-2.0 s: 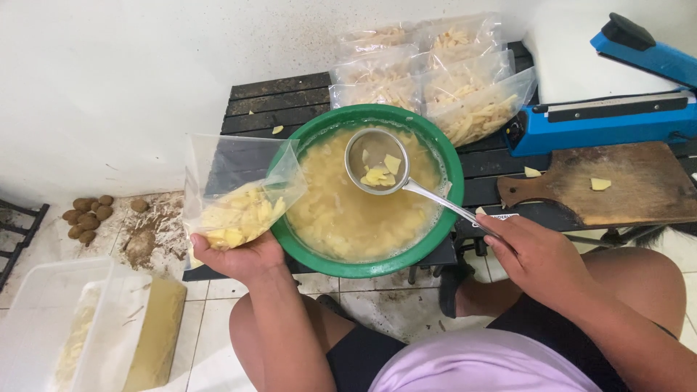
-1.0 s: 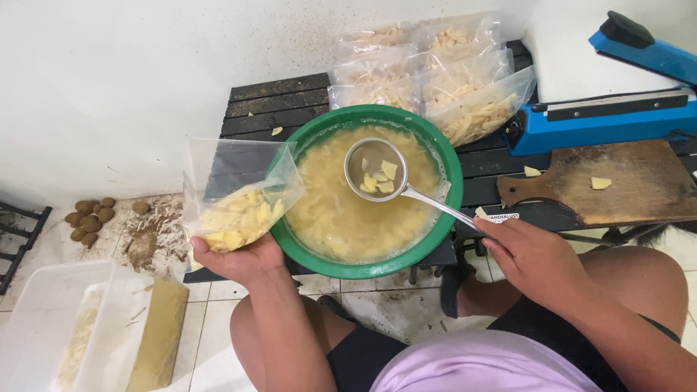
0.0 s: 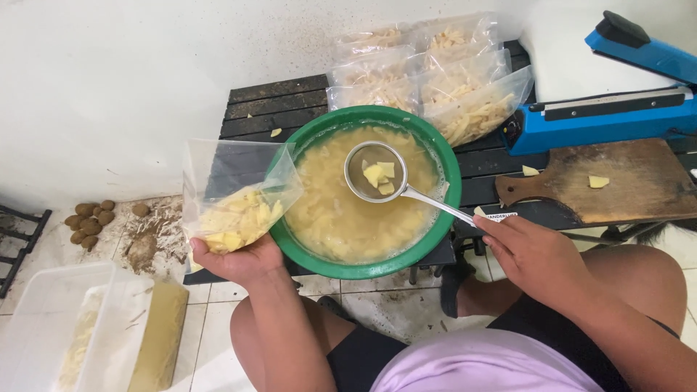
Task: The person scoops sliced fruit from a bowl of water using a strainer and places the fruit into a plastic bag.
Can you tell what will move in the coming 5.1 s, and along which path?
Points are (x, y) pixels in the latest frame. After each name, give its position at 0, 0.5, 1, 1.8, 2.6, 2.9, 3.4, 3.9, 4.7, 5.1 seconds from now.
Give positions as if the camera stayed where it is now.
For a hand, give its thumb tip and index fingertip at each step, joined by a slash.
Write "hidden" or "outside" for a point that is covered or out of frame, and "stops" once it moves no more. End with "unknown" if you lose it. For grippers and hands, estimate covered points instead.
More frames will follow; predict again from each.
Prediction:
metal mesh strainer with long handle: (377, 171) (376, 174) (378, 166) (380, 166) (379, 163) (378, 169) (370, 115) (244, 162) (275, 113) (388, 138)
right hand: (489, 242)/(476, 217) (490, 241)/(477, 216) (488, 242)/(477, 214) (489, 243)/(479, 215) (493, 240)/(482, 213) (489, 242)/(479, 214) (495, 206)/(488, 180) (423, 207)/(391, 192) (452, 197)/(432, 171) (502, 195)/(488, 163)

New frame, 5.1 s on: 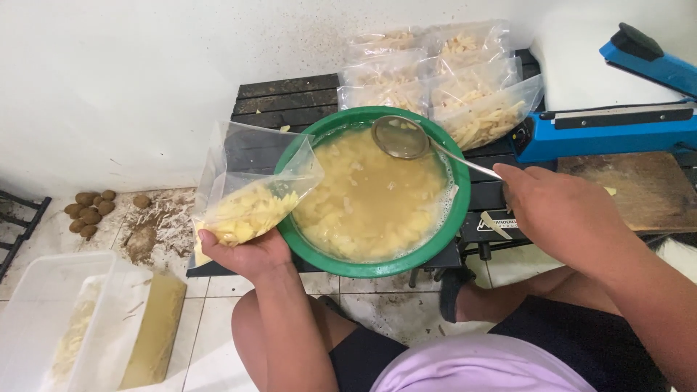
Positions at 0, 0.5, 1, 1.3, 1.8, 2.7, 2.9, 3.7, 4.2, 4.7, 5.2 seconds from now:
metal mesh strainer with long handle: (401, 137) (338, 157) (345, 192) (351, 195) (373, 201) (380, 192) (384, 190) (393, 188) (395, 196) (395, 189) (393, 195)
right hand: (513, 198)/(500, 166) (432, 188)/(422, 176) (447, 200)/(435, 194) (448, 218)/(448, 208) (475, 218)/(473, 213) (481, 210)/(479, 209) (489, 205)/(489, 212) (505, 212)/(519, 216) (511, 212)/(506, 202) (512, 210)/(507, 193) (511, 220)/(513, 213)

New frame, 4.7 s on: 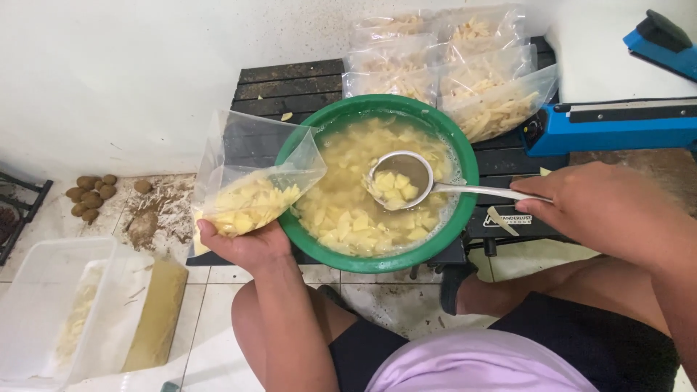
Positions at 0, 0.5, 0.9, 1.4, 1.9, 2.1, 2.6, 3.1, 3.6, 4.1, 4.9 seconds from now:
right hand: (523, 206)/(518, 187) (522, 216)/(523, 208) (521, 208)/(520, 192) (518, 213)/(545, 218) (516, 222)/(527, 219) (519, 216)/(549, 217) (518, 220)/(552, 222) (528, 218)/(573, 222) (533, 209)/(521, 183) (540, 213)/(542, 197) (532, 215)/(534, 202)

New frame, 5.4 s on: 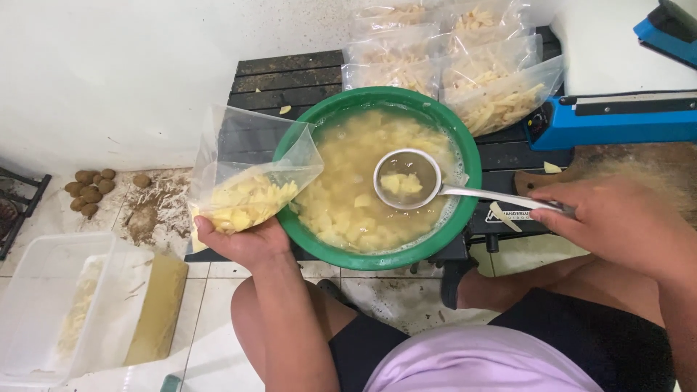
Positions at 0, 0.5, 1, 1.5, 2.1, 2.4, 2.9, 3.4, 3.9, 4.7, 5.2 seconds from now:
metal mesh strainer with long handle: (407, 179) (395, 176) (398, 159) (401, 152) (404, 144) (402, 153) (401, 157) (402, 152) (404, 147) (401, 155) (399, 156)
right hand: (538, 216)/(537, 195) (518, 235)/(508, 211) (509, 248)/(499, 214) (509, 242)/(498, 207) (517, 238)/(508, 205) (513, 239)/(502, 208) (517, 237)/(504, 206) (511, 239)/(501, 207) (518, 236)/(509, 207) (516, 237)/(506, 206) (511, 241)/(499, 206)

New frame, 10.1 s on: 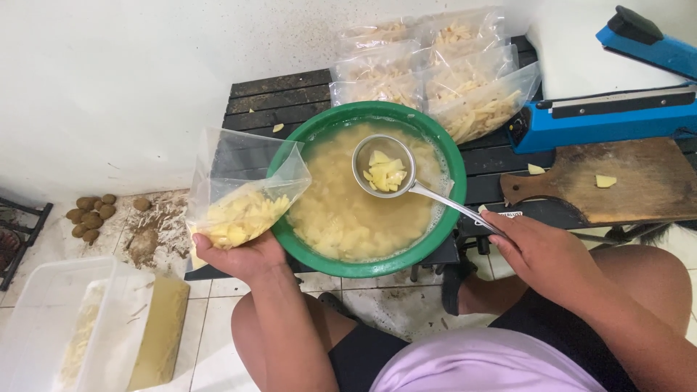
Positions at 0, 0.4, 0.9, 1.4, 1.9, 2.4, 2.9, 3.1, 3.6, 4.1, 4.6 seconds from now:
metal mesh strainer with long handle: (384, 166) (386, 155) (385, 164) (384, 165) (384, 165) (390, 160) (388, 165) (389, 153) (386, 163) (394, 143) (390, 159)
right hand: (496, 244)/(485, 212) (501, 238)/(494, 207) (494, 243)/(483, 212) (495, 245)/(483, 213) (495, 245)/(483, 213) (501, 241)/(489, 210) (503, 241)/(494, 209) (506, 237)/(498, 206) (496, 243)/(485, 212) (504, 234)/(494, 206) (497, 243)/(484, 210)

